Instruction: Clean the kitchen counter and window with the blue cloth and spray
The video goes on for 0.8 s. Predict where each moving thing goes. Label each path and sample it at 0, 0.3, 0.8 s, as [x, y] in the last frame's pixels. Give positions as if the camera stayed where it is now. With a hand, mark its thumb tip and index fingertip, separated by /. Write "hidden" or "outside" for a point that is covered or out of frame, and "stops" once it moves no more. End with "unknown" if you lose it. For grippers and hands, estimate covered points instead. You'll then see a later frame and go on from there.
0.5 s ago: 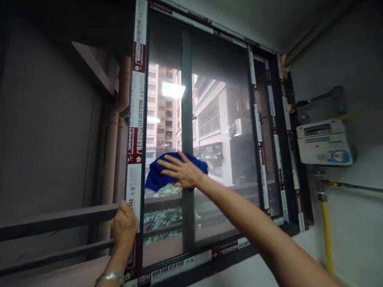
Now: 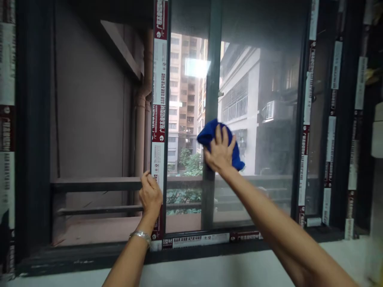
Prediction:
blue cloth: [220, 144] [190, 183] [191, 227]
left hand: [149, 176]/[148, 172] [161, 176]/[152, 163] [165, 187]/[146, 175]
right hand: [204, 147]/[208, 133] [178, 197]/[172, 181] [188, 238]/[178, 234]

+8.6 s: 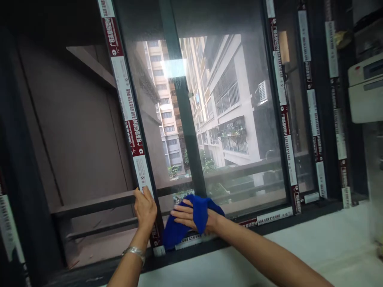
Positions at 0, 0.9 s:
blue cloth: [191, 219] [281, 183]
left hand: [146, 188]/[142, 187] [153, 188]/[138, 189]
right hand: [184, 225]/[173, 221] [265, 182]/[269, 174]

